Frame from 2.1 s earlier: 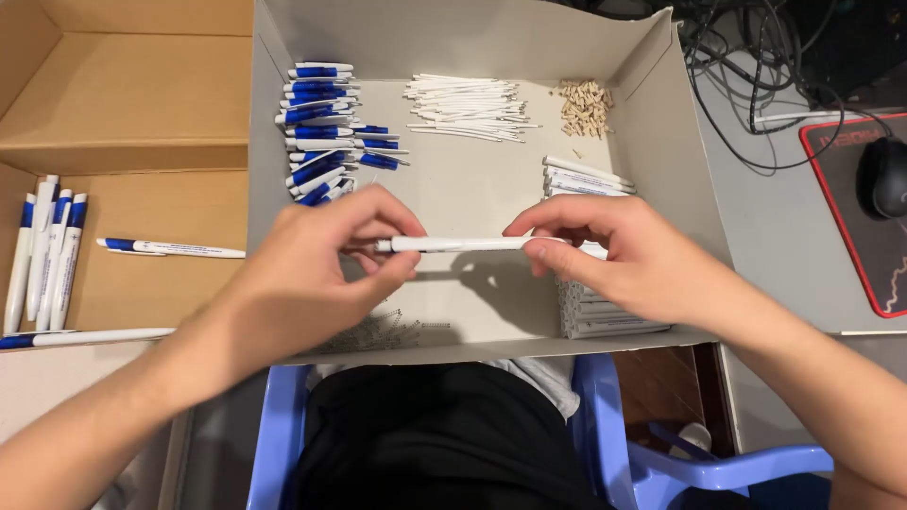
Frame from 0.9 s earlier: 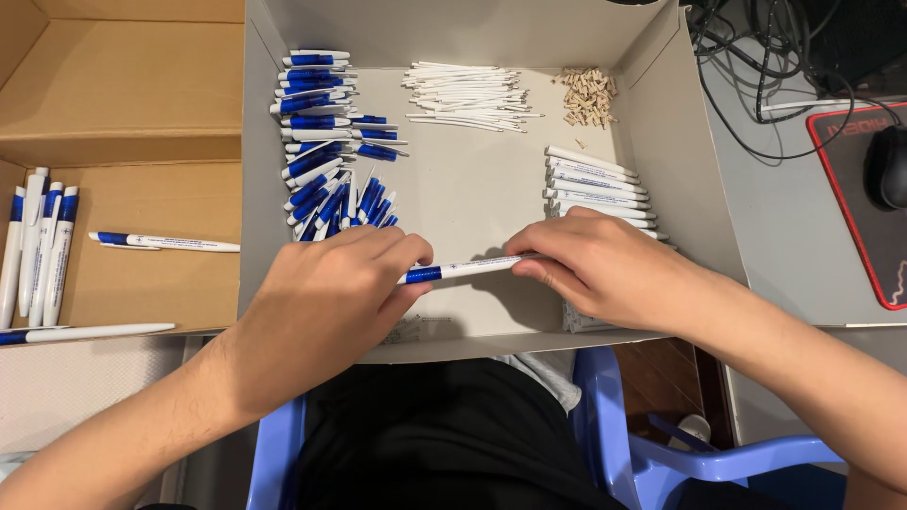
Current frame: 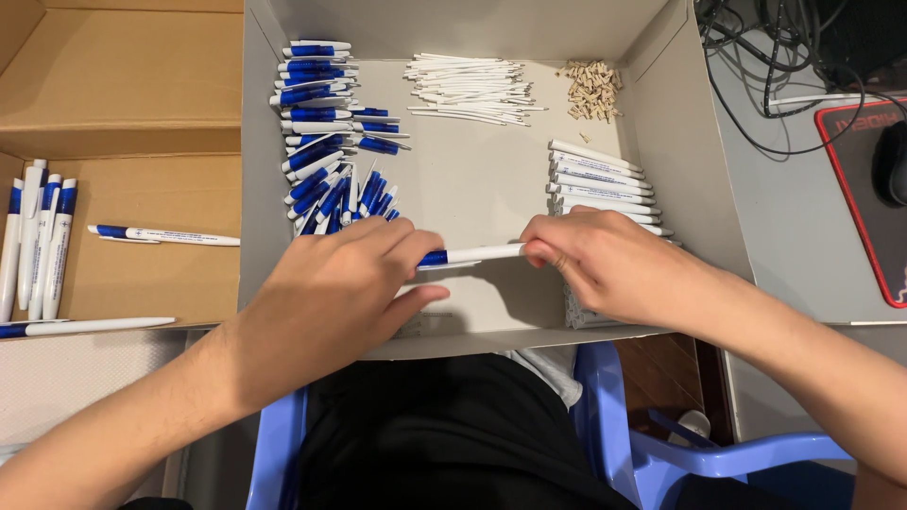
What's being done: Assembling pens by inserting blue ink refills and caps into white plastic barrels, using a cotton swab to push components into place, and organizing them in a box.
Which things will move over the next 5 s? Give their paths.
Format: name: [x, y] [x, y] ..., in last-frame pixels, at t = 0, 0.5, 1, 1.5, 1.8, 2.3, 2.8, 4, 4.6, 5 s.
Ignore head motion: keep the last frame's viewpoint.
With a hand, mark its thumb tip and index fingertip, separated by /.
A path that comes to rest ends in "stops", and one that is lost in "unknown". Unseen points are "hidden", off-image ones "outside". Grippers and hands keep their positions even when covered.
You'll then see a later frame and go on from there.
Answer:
white printed pen barrel: [496, 252] [492, 253] [493, 247] [497, 249] [494, 253] [501, 258] [499, 260] [501, 267] stops
blue pen cap with white clip: [431, 258] [438, 259] [433, 256] [425, 262] [426, 262] [432, 268] [433, 269] [438, 272] stops
left hand: [445, 290]/[420, 261] [435, 267]/[398, 274] [437, 267]/[401, 277] [424, 269]/[410, 276] [424, 268]/[401, 282] [427, 270]/[392, 288] [429, 274]/[400, 282] [432, 277]/[407, 280] stops
right hand: [537, 251]/[541, 270] [541, 248]/[543, 271] [532, 246]/[520, 245] [519, 261]/[521, 242] [520, 254]/[503, 251] [522, 270]/[525, 254] [521, 270]/[518, 257] [520, 282]/[519, 260] [520, 291]/[507, 253] [522, 289]/[523, 265]

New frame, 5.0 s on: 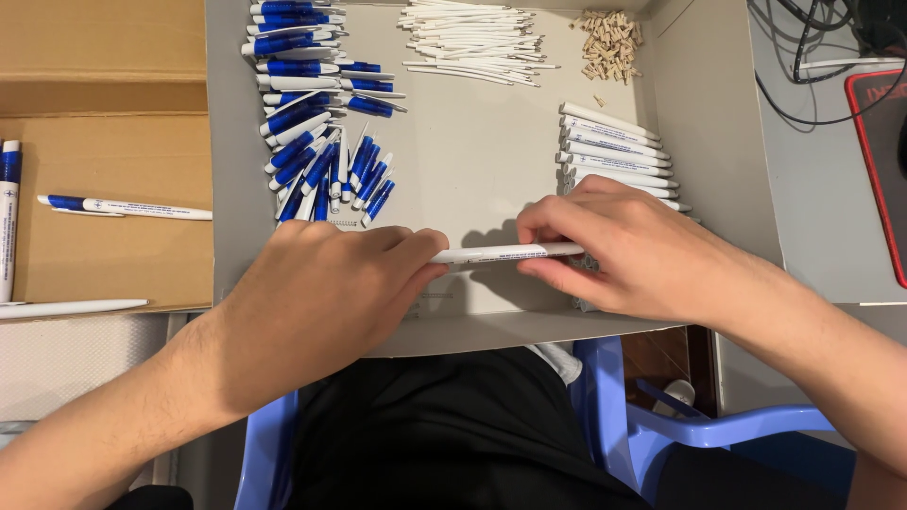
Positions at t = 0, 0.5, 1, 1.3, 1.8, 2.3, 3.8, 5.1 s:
white printed pen barrel: [510, 252] [510, 251] [513, 252] [510, 253] [516, 248] [529, 233] [625, 138] [640, 165]
blue pen cap with white clip: [439, 256] [440, 257] [439, 258] [441, 261] [444, 258] [448, 247] [412, 218] [427, 53]
thin white ink refill: hidden hidden hidden hidden hidden hidden [507, 153] [375, 4]
left hand: [433, 262]/[405, 265] [433, 265]/[410, 262] [434, 267]/[413, 264] [435, 269]/[409, 266] [436, 266]/[405, 267] [428, 261]/[409, 251] [399, 229]/[386, 220] [404, 75]/[391, 72]
right hand: [531, 272]/[533, 246] [528, 277]/[522, 241] [526, 276]/[502, 238] [528, 270]/[520, 250] [526, 262]/[522, 238] [541, 242]/[534, 222] [608, 158]/[608, 137] [624, 182]/[627, 186]

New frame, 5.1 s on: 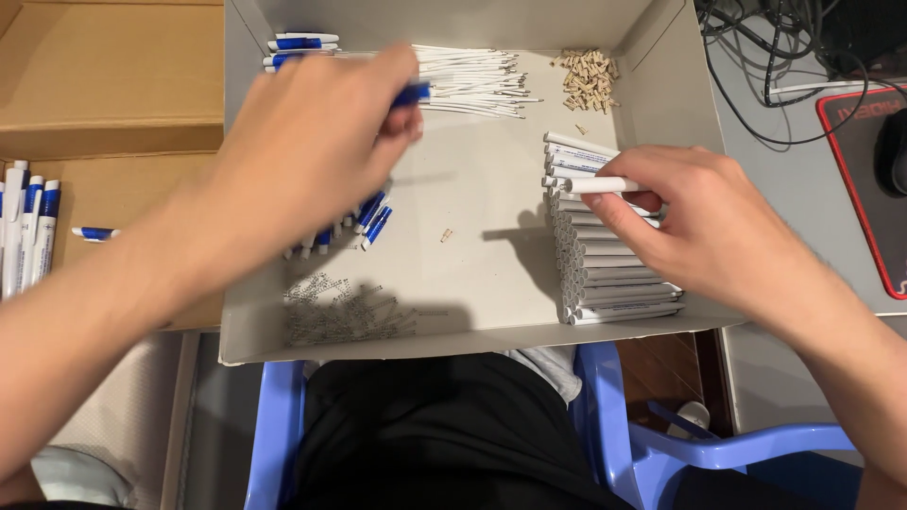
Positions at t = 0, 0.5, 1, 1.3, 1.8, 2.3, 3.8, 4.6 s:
white printed pen barrel: [609, 184] [612, 188] [611, 186] [597, 182] [567, 188] [572, 184] [610, 230] hidden
blue pen cap with white clip: [412, 93] [488, 28] [509, 42] [531, 138] [500, 132] [469, 143] [412, 248] [386, 210]
left hand: [393, 113]/[381, 110] [403, 48]/[433, 62] [457, 60]/[469, 44] [527, 215]/[511, 188] [497, 192]/[471, 176] [455, 185]/[443, 188] [393, 255]/[430, 269] [385, 230]/[409, 198]
right hand: [595, 199]/[600, 203] [601, 200]/[606, 213] [599, 201]/[606, 210] [593, 191]/[596, 189] [566, 199]/[572, 187] [572, 200]/[573, 171] [619, 249]/[606, 226] [459, 241]/[456, 234]

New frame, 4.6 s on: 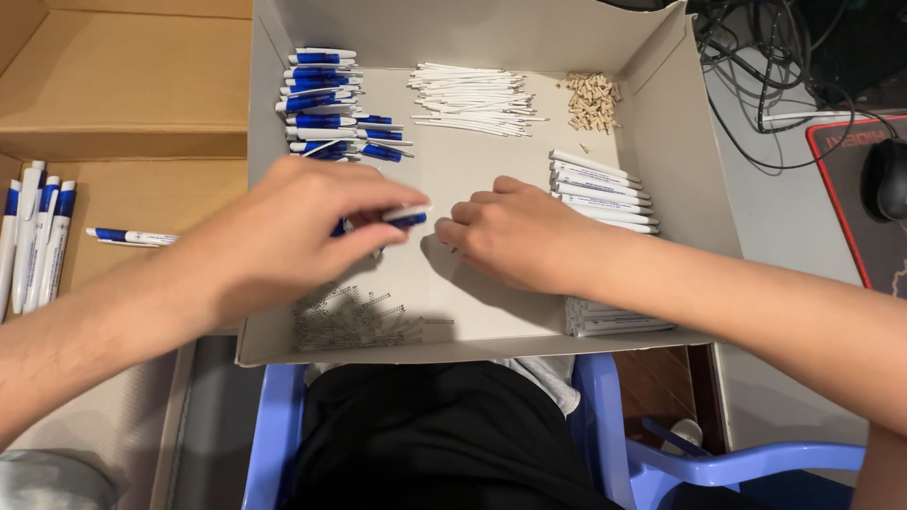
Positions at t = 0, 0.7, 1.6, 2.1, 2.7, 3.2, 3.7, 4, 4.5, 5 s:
white printed pen barrel: [156, 239] [156, 239] [156, 239] [183, 242] [312, 131] [539, 235] [527, 244] [531, 241] [518, 244] [519, 254]
blue pen cap with white clip: [108, 234] [108, 234] [108, 234] hidden hidden hidden [452, 244] [458, 245] [453, 249] [454, 264]
left hand: [405, 236]/[427, 206] [253, 122]/[277, 119] [180, 86]/[170, 89] [159, 248]/[163, 234] [210, 125]/[196, 153] [480, 249]/[489, 225] [413, 244]/[438, 252] [413, 251]/[456, 233] [450, 264]/[443, 251] [459, 269]/[454, 282]
right hand: [468, 250]/[465, 243] [509, 174]/[506, 178] [615, 81]/[635, 95] [573, 145]/[588, 149] [584, 170]/[570, 160] [572, 207]/[528, 214] [543, 246]/[530, 236] [547, 258]/[531, 229] [547, 248]/[539, 244] [551, 250]/[544, 258]

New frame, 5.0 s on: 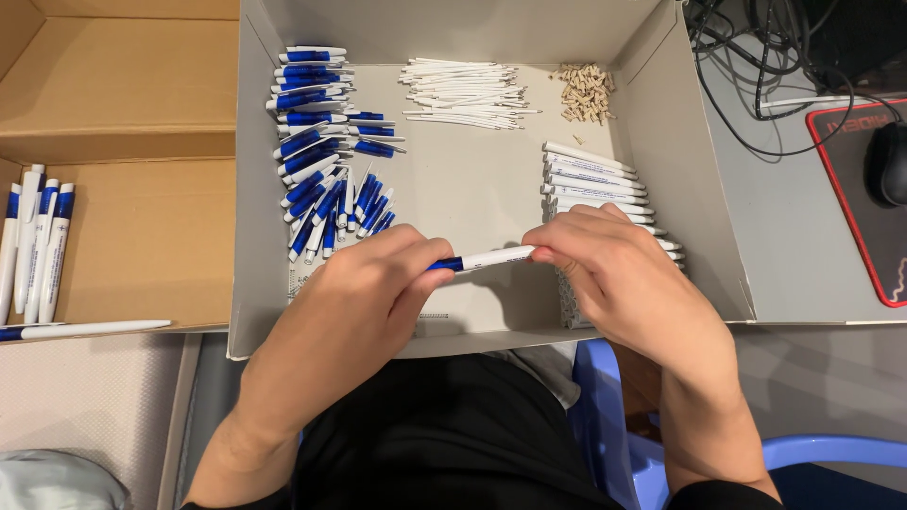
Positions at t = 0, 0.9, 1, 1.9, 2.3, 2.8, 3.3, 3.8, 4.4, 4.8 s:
white printed pen barrel: [506, 255] [500, 235] [502, 236] [513, 240] [509, 241] [506, 246] [503, 253] [505, 252] [514, 255] [516, 255]
blue pen cap with white clip: [445, 265] [437, 234] [437, 236] [443, 246] [442, 246] [451, 250] stops
left hand: [448, 271]/[444, 284] [452, 280]/[447, 227] [443, 268]/[440, 227] [442, 260]/[443, 245] [442, 258]/[440, 248] [444, 266]/[453, 252] stops
right hand: [542, 250]/[535, 258] [533, 240]/[527, 240] [531, 243]/[528, 240] [525, 251]/[526, 237] [524, 248]/[522, 241] [523, 251]/[515, 243] [520, 256]/[523, 258] [517, 263]/[515, 256] [515, 268]/[516, 249] [516, 273]/[515, 248]

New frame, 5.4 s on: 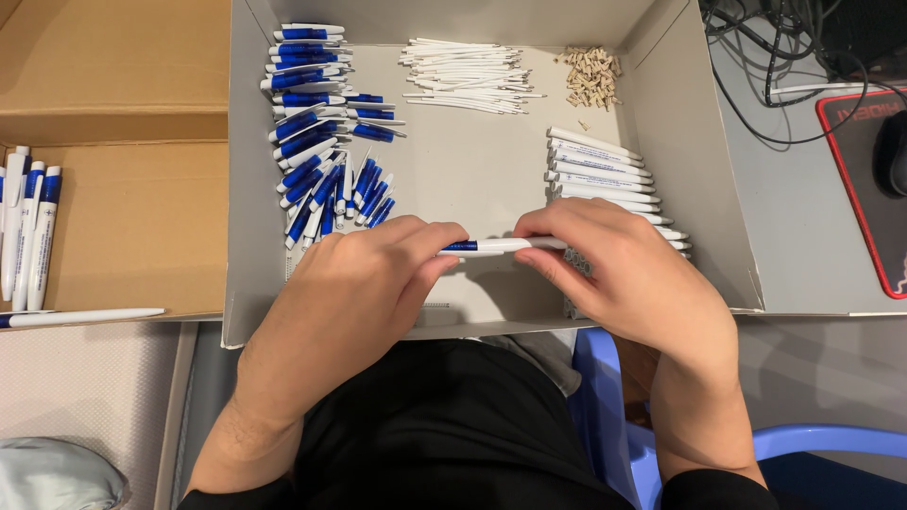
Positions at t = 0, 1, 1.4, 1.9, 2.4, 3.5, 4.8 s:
white printed pen barrel: [522, 244] [526, 242] [536, 229] [546, 219] [563, 215] [573, 248] [569, 238]
blue pen cap with white clip: [459, 246] [462, 256] [454, 233] [443, 233] [448, 238] [470, 212] [471, 199]
left hand: [451, 263]/[456, 250] [410, 264]/[408, 280] [426, 242]/[432, 238] [436, 252]/[442, 235] [441, 258]/[453, 237] [447, 227]/[467, 184] [482, 205]/[466, 197]
right hand: [522, 257]/[520, 241] [530, 247]/[530, 237] [537, 239]/[533, 223] [549, 233]/[528, 214] [574, 223]/[558, 219] [518, 204]/[477, 255] [514, 184]/[473, 237]

